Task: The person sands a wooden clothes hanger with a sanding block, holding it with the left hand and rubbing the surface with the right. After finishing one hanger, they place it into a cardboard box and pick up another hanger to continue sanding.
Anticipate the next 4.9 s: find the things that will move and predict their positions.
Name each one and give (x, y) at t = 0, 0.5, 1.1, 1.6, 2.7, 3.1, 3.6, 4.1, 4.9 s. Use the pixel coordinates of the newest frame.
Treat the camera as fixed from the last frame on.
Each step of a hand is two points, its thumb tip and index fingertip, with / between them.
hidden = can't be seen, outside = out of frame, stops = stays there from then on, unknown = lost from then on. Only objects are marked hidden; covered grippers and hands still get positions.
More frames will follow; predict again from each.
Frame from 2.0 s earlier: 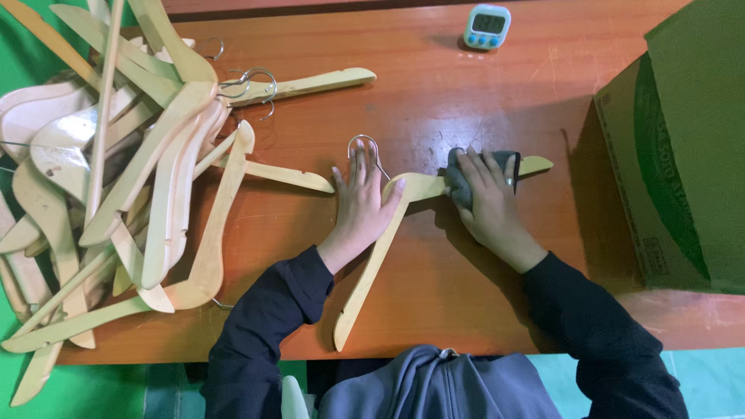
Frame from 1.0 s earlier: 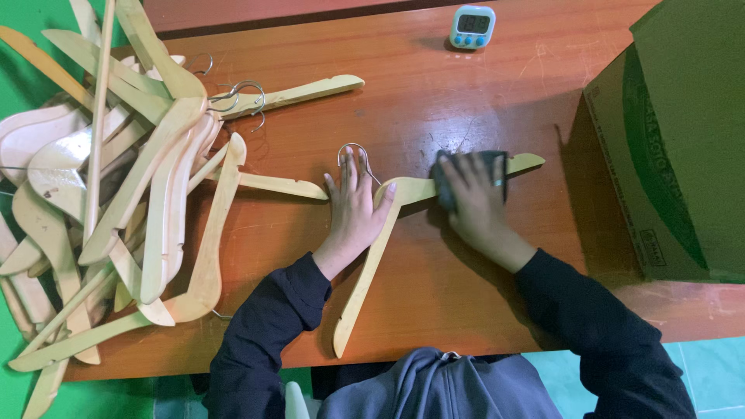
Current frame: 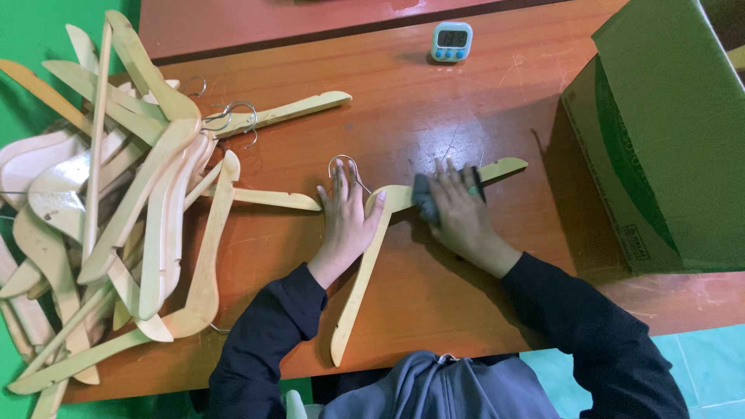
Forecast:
dark grey sanding block: (446, 194) (446, 190) (440, 199) (443, 197) (428, 205) (453, 188) (432, 204) (420, 215) (427, 205)
right hand: (426, 210)/(431, 171) (431, 213)/(432, 169) (426, 225)/(418, 179) (427, 224)/(423, 174) (420, 235)/(401, 187) (433, 211)/(430, 165) (419, 232)/(408, 184) (411, 248)/(390, 206) (421, 233)/(402, 189)

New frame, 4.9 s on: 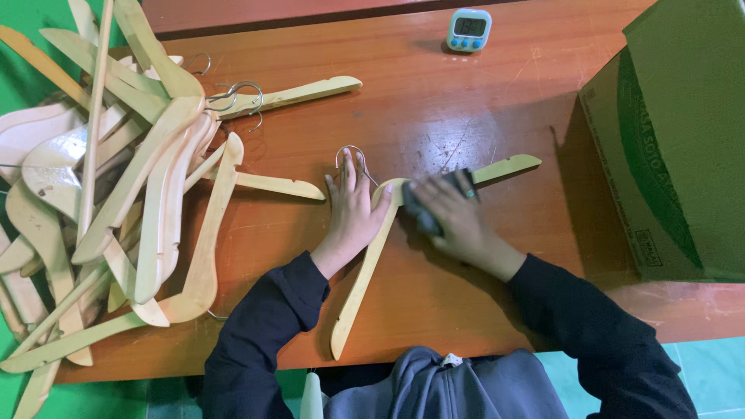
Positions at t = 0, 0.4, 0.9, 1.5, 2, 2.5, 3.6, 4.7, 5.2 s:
dark grey sanding block: (438, 200) (427, 212) (436, 203) (430, 207) (444, 193) (443, 191) (455, 192) (447, 190) (434, 203)
right hand: (430, 229)/(413, 182) (414, 243)/(400, 196) (427, 226)/(414, 185) (430, 241)/(406, 197) (434, 215)/(422, 177) (441, 214)/(420, 175) (438, 214)/(432, 167) (435, 210)/(427, 172) (429, 225)/(403, 195)

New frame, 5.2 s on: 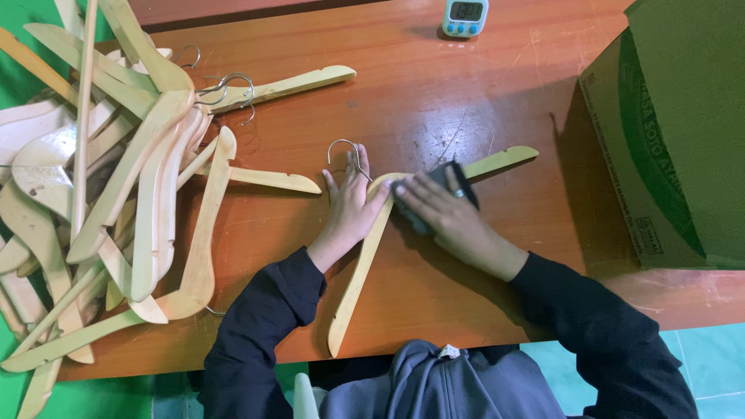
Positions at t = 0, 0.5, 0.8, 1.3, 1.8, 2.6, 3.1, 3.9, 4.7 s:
dark grey sanding block: (433, 197) (429, 200) (475, 178) (465, 182) (430, 200) (454, 191) (425, 204) (438, 192) (453, 184)
right hand: (428, 219)/(401, 189) (436, 233)/(400, 193) (466, 205)/(451, 152) (462, 207)/(437, 154) (434, 227)/(407, 184) (430, 224)/(434, 178) (418, 236)/(404, 198) (405, 219)/(419, 158) (430, 192)/(421, 163)

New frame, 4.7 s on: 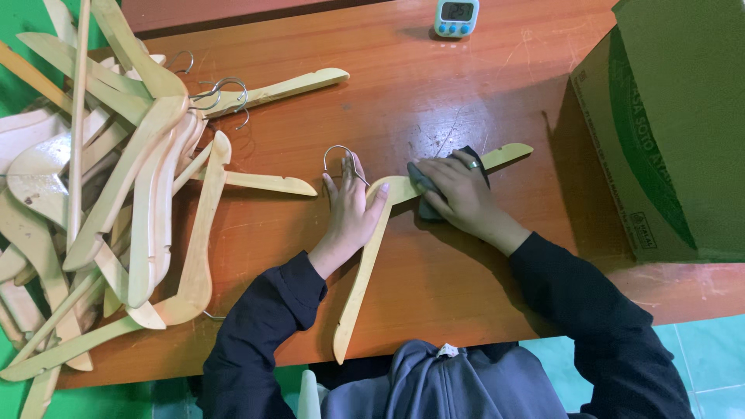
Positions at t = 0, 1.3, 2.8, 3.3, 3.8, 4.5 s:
light wooden clothes hanger: (396, 189) (391, 192) (380, 221) (386, 218) (390, 217) (394, 215)
dark grey sanding block: (447, 183) (448, 186) (429, 195) (445, 184) (467, 170) (473, 166)
left hand: (385, 188)/(352, 155) (381, 197)/(351, 190) (385, 231)/(381, 190) (391, 231)/(387, 189) (393, 230)/(393, 187) (394, 229)/(395, 195)
right hand: (425, 191)/(415, 162) (418, 198)/(418, 174) (403, 219)/(395, 189) (406, 203)/(429, 191) (429, 180)/(453, 176) (434, 177)/(456, 174)

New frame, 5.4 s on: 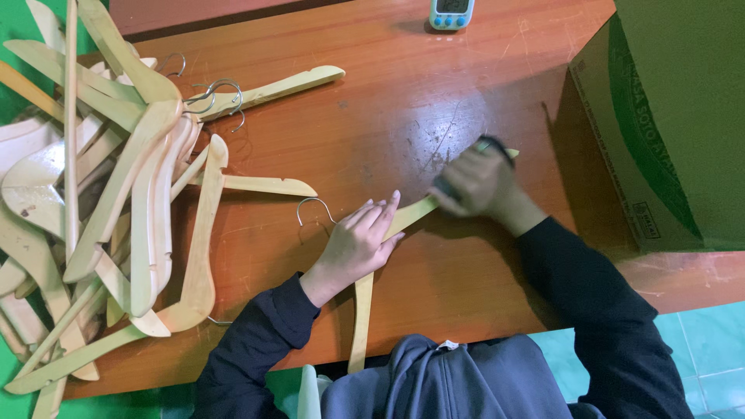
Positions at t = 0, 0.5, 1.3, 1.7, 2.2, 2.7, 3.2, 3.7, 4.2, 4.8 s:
dark grey sanding block: (471, 173) (482, 166) (490, 163) (449, 191) (488, 167) (490, 163) (462, 186) (505, 157) (478, 174) (462, 185)
right hand: (425, 188)/(448, 181) (444, 179)/(465, 174) (449, 172)/(472, 169) (412, 212)/(435, 201) (442, 176)/(463, 172) (448, 172)/(467, 166) (421, 200)/(443, 191) (464, 162)/(486, 161) (436, 185)/(463, 181) (421, 200)/(445, 193)

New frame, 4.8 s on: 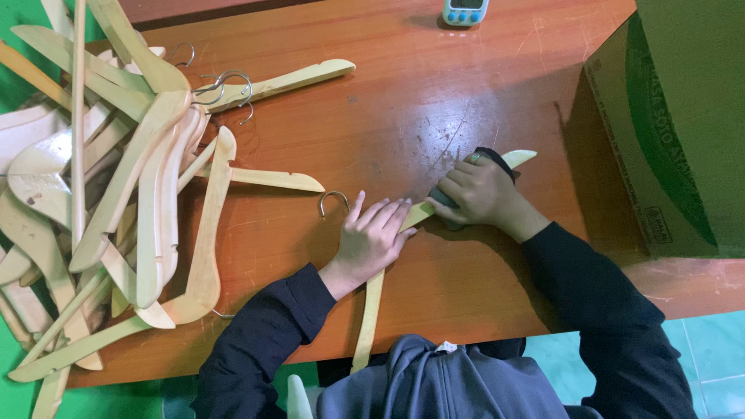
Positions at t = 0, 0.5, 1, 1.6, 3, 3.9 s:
dark grey sanding block: (470, 185) (507, 163) (490, 172) (488, 173) (503, 165) (471, 187)
right hand: (428, 199)/(452, 193) (465, 166)/(487, 167) (448, 176)/(466, 175) (441, 179)/(463, 178) (460, 166)/(479, 165) (427, 203)/(449, 193)

